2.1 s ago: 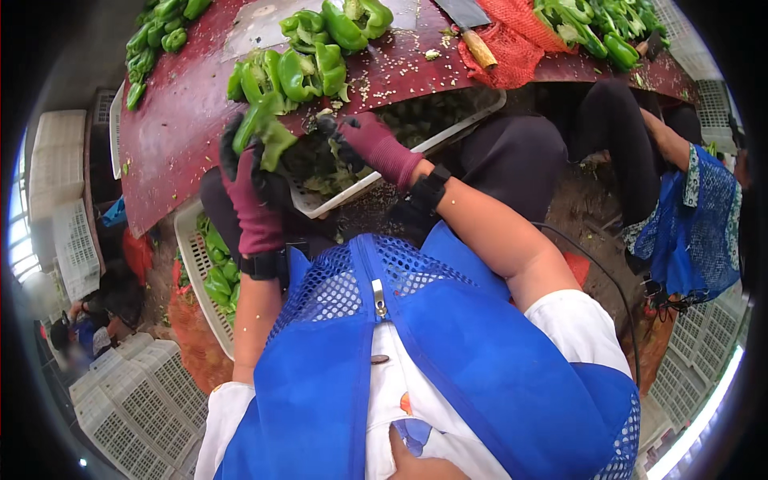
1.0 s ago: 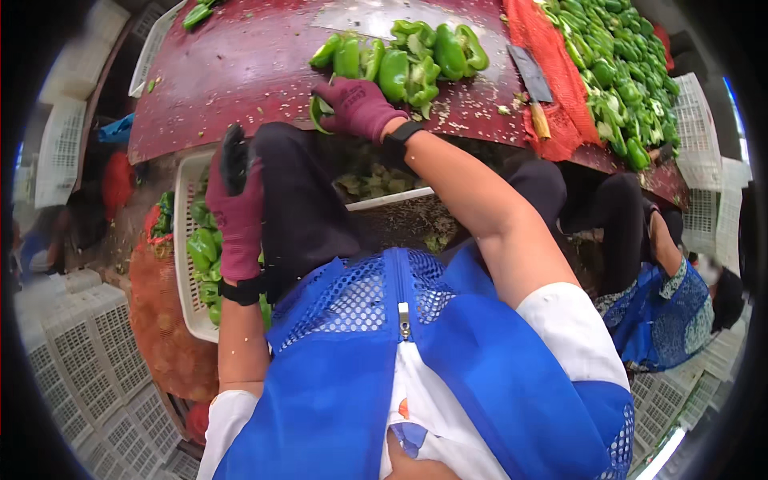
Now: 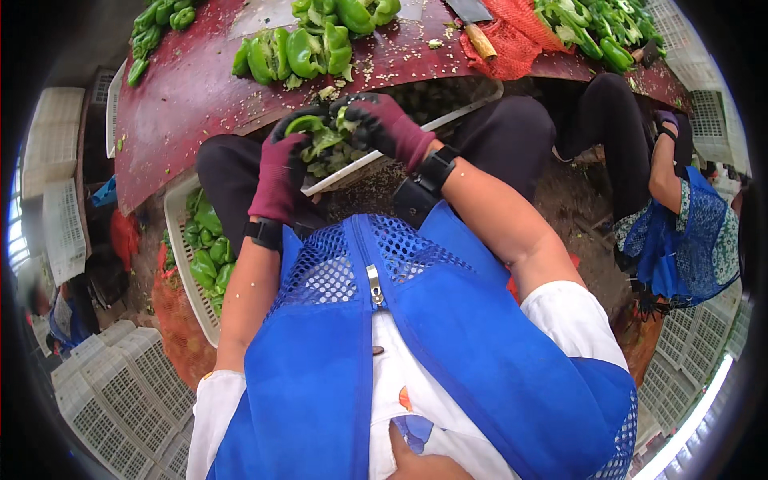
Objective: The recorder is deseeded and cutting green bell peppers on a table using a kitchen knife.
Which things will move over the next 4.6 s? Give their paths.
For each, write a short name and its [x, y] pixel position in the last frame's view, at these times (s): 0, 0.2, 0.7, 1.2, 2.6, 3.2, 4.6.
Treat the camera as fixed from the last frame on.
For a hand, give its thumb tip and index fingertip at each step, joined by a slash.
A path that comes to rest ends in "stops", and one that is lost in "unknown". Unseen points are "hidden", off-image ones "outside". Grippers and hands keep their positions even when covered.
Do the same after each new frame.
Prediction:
green pepper piece: [316, 132] [284, 129] [277, 112] hidden hidden hidden hidden
green pepper half: [337, 50] [337, 50] [337, 50] [337, 50] [340, 76] [333, 79] [158, 228]
green pepper half: [304, 53] [304, 53] [304, 53] [304, 53] [304, 53] [304, 53] [337, 54]
left hand: [304, 134]/[307, 112] [282, 136]/[283, 114] [248, 143]/[261, 96] [239, 224]/[220, 208] [327, 103]/[316, 78] [325, 99]/[319, 76] [164, 231]/[148, 228]
right hand: [346, 110]/[338, 108] [351, 116]/[346, 103] [354, 122]/[353, 108] [345, 111]/[345, 92] [343, 87]/[374, 45] [325, 103]/[347, 61] [352, 44]/[329, 25]

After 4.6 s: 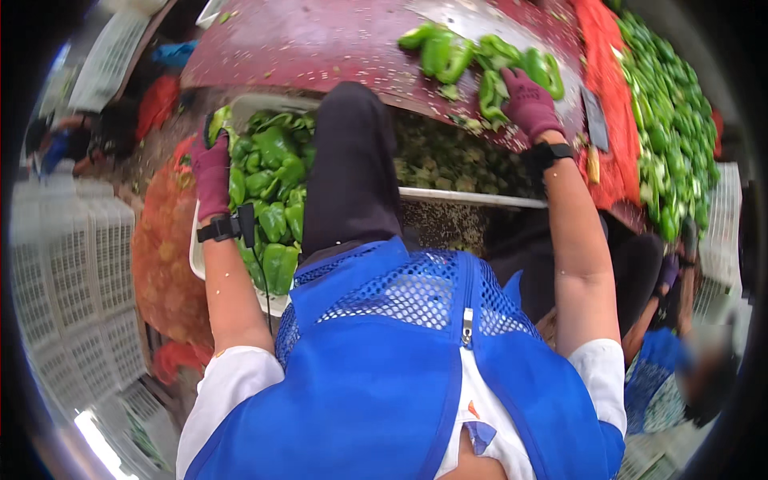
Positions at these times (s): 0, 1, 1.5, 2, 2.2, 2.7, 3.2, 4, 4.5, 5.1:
green pepper half: [492, 96] [512, 138] [438, 137] [392, 120] [439, 154] [240, 119] hidden hidden hidden hidden
green pepper half: [436, 54] [436, 54] [436, 54] [436, 54] [436, 54] [436, 54] [436, 54] [435, 65] [459, 64] [428, 75]
green pepper half: [456, 61] [456, 61] [456, 61] [456, 61] [456, 61] [456, 61] [456, 61] [447, 91] [482, 65] [461, 113]
left hand: [222, 131]/[205, 116] [295, 80]/[281, 61] [470, 166]/[467, 124] [413, 134]/[418, 111] [437, 155]/[463, 127] [243, 126]/[226, 105] [300, 151]/[281, 128] [420, 65]/[411, 39] [454, 81]/[450, 51] [427, 78]/[429, 69]
right hand: [505, 97]/[499, 68] [507, 130]/[517, 115] [463, 157]/[485, 139] [489, 150]/[489, 137] [461, 165]/[464, 147] [479, 156]/[478, 143] [475, 92]/[486, 73] [468, 99]/[481, 77] [458, 79]/[487, 54] [497, 60]/[483, 55]

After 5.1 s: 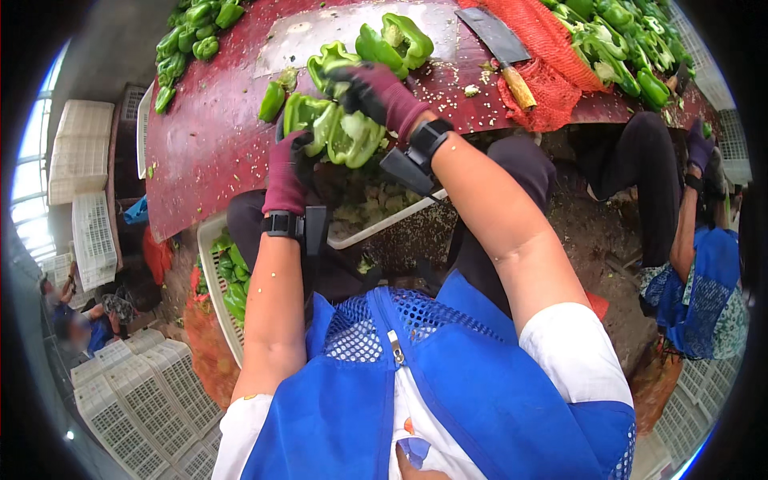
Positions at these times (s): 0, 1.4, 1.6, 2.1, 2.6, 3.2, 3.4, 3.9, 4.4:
green pepper half: [308, 122] [286, 128] [330, 103] [295, 102] [180, 201] hidden hidden hidden hidden
green pepper half: [354, 138] [329, 136] [347, 115] [332, 113] [323, 118] [325, 116] [315, 109] [296, 122] [173, 253]
left hand: [305, 130]/[306, 117] [292, 147]/[288, 127] [329, 120]/[313, 79] [300, 121]/[285, 106] [193, 227]/[181, 207] [284, 294]/[272, 272] [225, 259]/[204, 242] [322, 125]/[317, 106] [191, 256]/[158, 250]
right hand: [336, 70]/[328, 73] [364, 145]/[361, 142] [363, 120]/[357, 106] [368, 111]/[366, 111] [346, 121]/[340, 90] [343, 133]/[335, 99] [334, 139]/[332, 114] [338, 161]/[313, 139] [358, 116]/[353, 84]

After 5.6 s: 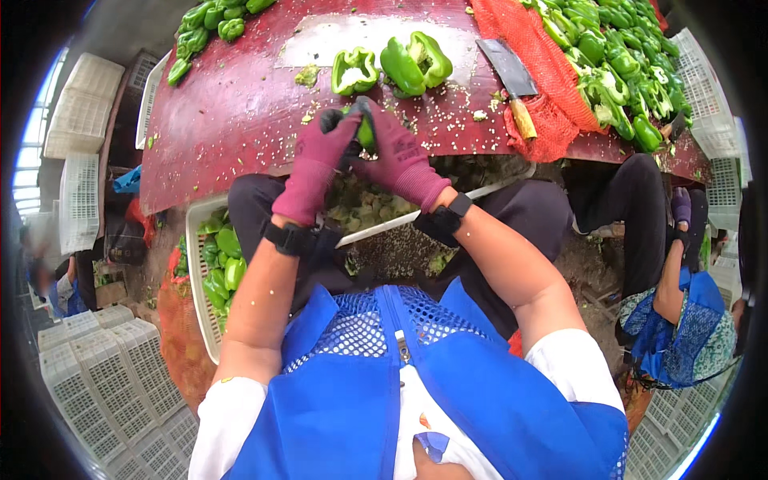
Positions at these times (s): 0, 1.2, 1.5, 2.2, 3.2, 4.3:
small green pepper piece: [364, 130] [331, 149] [302, 138] hidden hidden hidden
green pepper half: [354, 71] [354, 71] [354, 71] [346, 75] [380, 136] [308, 154]
left hand: [352, 118]/[346, 114] [322, 148]/[323, 130] [290, 150]/[296, 131] [179, 213]/[175, 188] [209, 208]/[193, 197] [295, 170]/[277, 142]
right hand: [355, 153]/[368, 101] [357, 152]/[351, 147] [358, 157]/[344, 154] [355, 110]/[351, 79] [373, 137]/[368, 119] [380, 174]/[377, 157]

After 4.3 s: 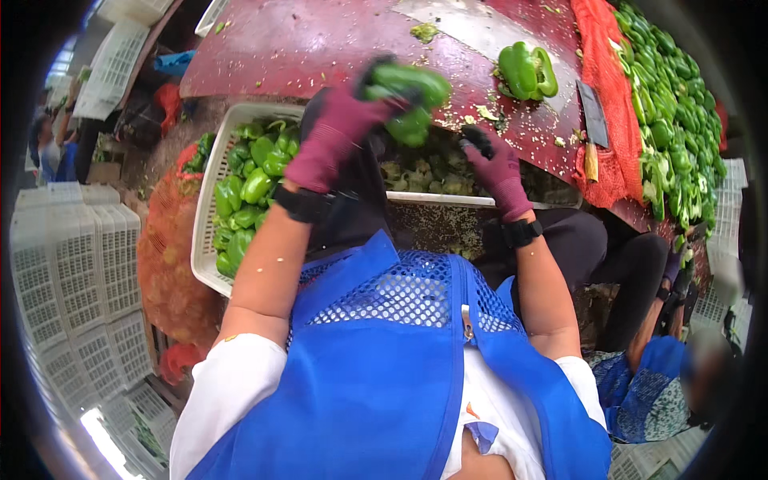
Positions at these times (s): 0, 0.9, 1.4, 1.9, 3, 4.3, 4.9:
large green pepper half: [517, 70] [517, 70] [506, 72] [451, 73] [472, 72] [428, 108] [204, 144]
large green pepper half: [544, 73] [544, 73] [534, 78] [506, 102] [525, 106] [525, 106] [504, 109]
left hand: [402, 104]/[389, 72] [255, 126]/[246, 126] [288, 75]/[271, 49] [459, 96]/[435, 59] [452, 61]/[449, 60] [414, 93]/[440, 68] [210, 152]/[196, 132]
right hand: [463, 148]/[464, 133] [553, 125]/[565, 107] [528, 81]/[549, 78] [514, 110]/[528, 107] [492, 89]/[514, 68] [474, 120]/[476, 99] [512, 103]/[526, 82]

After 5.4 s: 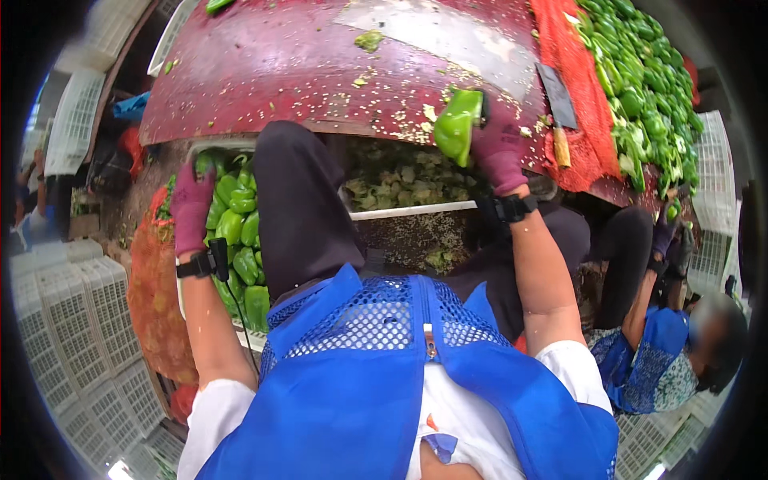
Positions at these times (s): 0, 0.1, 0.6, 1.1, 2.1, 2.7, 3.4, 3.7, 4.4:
cleaver with wooden handle: [558, 109] [558, 109] [558, 109] [558, 109] [558, 109] [558, 109] [560, 99] [559, 55] outside
large green pepper half: [457, 125] [455, 129] [408, 153] [408, 168] hidden hidden hidden hidden hidden
left hand: [221, 172]/[199, 154] [268, 138]/[236, 98] [415, 161]/[419, 122] [385, 188]/[426, 150] [288, 194]/[284, 164] [272, 176]/[268, 156] [333, 65]/[331, 32] [356, 39]/[354, 6] outside
right hand: [462, 116]/[478, 96] [454, 119]/[470, 101] [441, 136]/[430, 133] [421, 165]/[415, 151] [502, 154]/[501, 135] [514, 139]/[529, 113] [544, 127]/[558, 116] [543, 87]/[553, 73] outside

